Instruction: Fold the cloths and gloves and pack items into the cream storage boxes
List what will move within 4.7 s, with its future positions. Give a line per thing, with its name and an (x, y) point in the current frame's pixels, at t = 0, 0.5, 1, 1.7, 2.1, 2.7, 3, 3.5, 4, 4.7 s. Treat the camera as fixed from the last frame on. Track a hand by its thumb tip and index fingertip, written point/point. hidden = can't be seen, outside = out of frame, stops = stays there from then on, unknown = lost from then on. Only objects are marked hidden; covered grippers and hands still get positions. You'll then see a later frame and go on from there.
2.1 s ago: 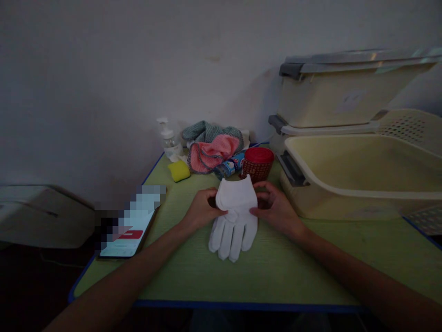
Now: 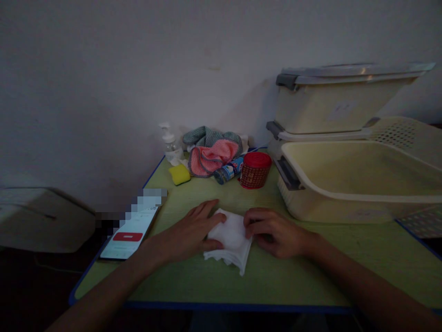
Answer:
white gloves: (230, 241) (247, 237) (248, 235) (233, 246) (239, 250) (246, 231) (248, 231) (246, 231) (245, 236) (243, 227)
left hand: (218, 244)/(224, 222) (249, 244)/(254, 221) (247, 249)/(258, 225) (229, 241)/(224, 216) (231, 241)/(230, 214) (244, 249)/(248, 252) (236, 252)/(253, 244) (239, 249)/(252, 245) (233, 247)/(245, 240) (239, 233)/(242, 232)
right hand: (257, 235)/(250, 244) (260, 216)/(248, 222) (256, 212)/(246, 214) (246, 252)/(250, 229) (254, 252)/(250, 227) (255, 208)/(249, 213) (259, 211)/(251, 217) (261, 269)/(254, 242) (257, 259)/(251, 243) (255, 231)/(253, 235)

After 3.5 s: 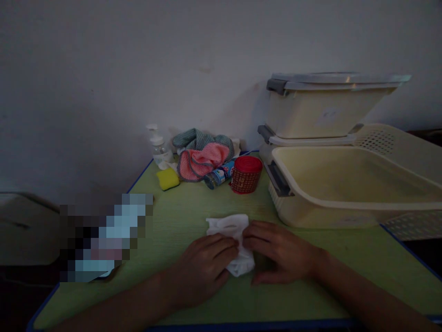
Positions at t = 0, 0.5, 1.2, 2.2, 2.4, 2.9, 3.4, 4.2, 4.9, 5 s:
white gloves: (235, 240) (234, 245) (231, 236) (230, 232) (228, 233) (230, 233) (229, 230) (237, 225) stops
left hand: (227, 261)/(241, 255) (221, 258)/(234, 249) (228, 242)/(231, 240) (226, 221)/(230, 219) (226, 219)/(229, 219) (224, 230)/(228, 232) (231, 248)/(228, 215) (225, 225)/(225, 225) (227, 223)/(221, 227) (232, 229)/(223, 228)
right hand: (249, 282)/(243, 251) (245, 270)/(239, 252) (244, 240)/(242, 244) (246, 225)/(234, 229) (243, 235)/(230, 234) (238, 241)/(233, 230) (238, 238)/(232, 227) (246, 225)/(245, 223) (246, 214)/(249, 224) (245, 216)/(248, 224)

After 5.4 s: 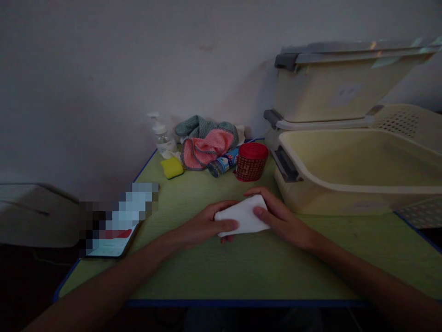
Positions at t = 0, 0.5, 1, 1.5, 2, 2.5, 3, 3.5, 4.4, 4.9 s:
white gloves: (243, 215) (243, 212) (242, 218) (241, 217) (243, 219) (243, 216) (238, 211) (274, 189) (350, 155) (328, 184)
left hand: (243, 224)/(245, 211) (243, 228)/(235, 227) (245, 242)/(238, 238) (243, 236)/(242, 229) (243, 230)/(238, 231) (240, 220)/(238, 219) (233, 211)/(229, 204) (263, 194)/(251, 171) (349, 140)/(331, 122) (339, 143)/(332, 123)
right hand: (251, 206)/(246, 198) (244, 227)/(243, 200) (244, 219)/(248, 213) (245, 214)/(251, 213) (249, 203)/(250, 213) (255, 196)/(253, 211) (248, 209)/(248, 205) (308, 197)/(300, 177) (353, 149)/(359, 154) (332, 181)/(332, 177)

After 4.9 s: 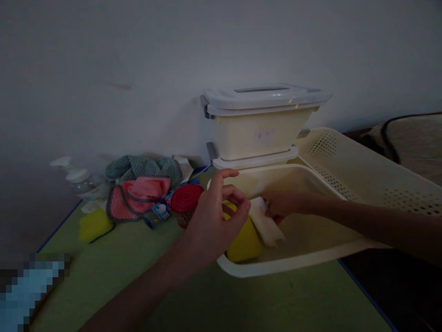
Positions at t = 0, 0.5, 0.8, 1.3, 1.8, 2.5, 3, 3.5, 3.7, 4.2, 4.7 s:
white gloves: (264, 221) (263, 228) (265, 232) (260, 235) (258, 230) (255, 222) stops
gray-green woven cloth: (144, 168) (144, 168) (144, 168) (144, 168) (144, 168) (144, 168) (144, 168) (144, 168) (145, 165) (141, 154) (144, 178)
pink cloth with gray trim: (137, 197) (137, 197) (137, 197) (137, 197) (137, 197) (137, 197) (137, 197) (137, 197) (155, 187) (146, 176) (147, 203)
left hand: (248, 201)/(241, 176) (249, 206)/(244, 178) (249, 206)/(245, 180) (250, 207)/(247, 182) (249, 206)/(248, 183) (244, 208)/(250, 199) (167, 243)/(177, 236) (127, 179)/(140, 175) (159, 191)/(151, 165) (145, 175)/(136, 164) (147, 197)/(141, 202)
right hand: (268, 216)/(266, 215) (267, 219)/(264, 205) (267, 225)/(265, 212) (268, 242)/(252, 224) unknown

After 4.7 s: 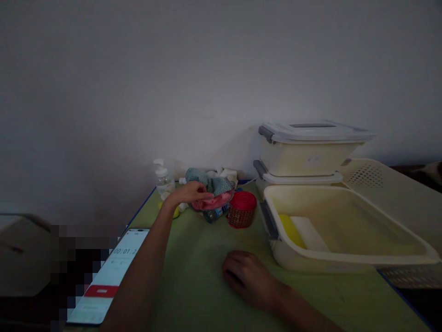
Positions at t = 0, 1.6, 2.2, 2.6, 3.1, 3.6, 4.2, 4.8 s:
gray-green woven cloth: (209, 183) (218, 251) (203, 292) (210, 311) (214, 317) (223, 308) (219, 312) (217, 313)
left hand: (213, 197)/(206, 200) (207, 244)/(206, 236) (173, 216)/(183, 221) (200, 258)/(196, 261) (191, 247)/(184, 255) (221, 296)/(224, 256) (211, 287)/(193, 270) (217, 277)/(217, 241)
right hand: (226, 272)/(225, 280) (232, 270)/(227, 261) (230, 260)/(222, 252) (230, 283)/(243, 297) (238, 277)/(232, 266) (256, 266)/(231, 262) (234, 294)/(228, 262) (223, 278)/(222, 246)

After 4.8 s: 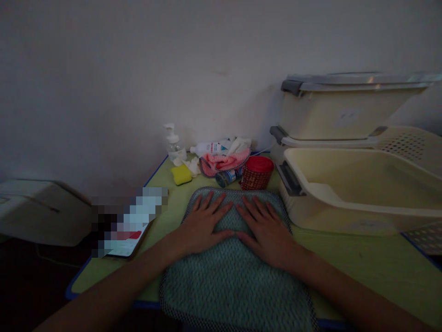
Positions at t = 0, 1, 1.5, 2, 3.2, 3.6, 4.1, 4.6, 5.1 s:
gray-green woven cloth: (236, 256) (236, 256) (236, 256) (227, 301) (225, 254) (223, 254) stops
left hand: (233, 231)/(232, 202) (192, 312)/(224, 277) (185, 300)/(216, 277) outside (194, 218)/(192, 224) (192, 220)/(189, 225) (177, 218)/(178, 223) (176, 220)/(178, 221) (174, 221)/(175, 222)
right hand: (238, 232)/(236, 206) (284, 307)/(251, 274) (305, 324)/(258, 287) unknown

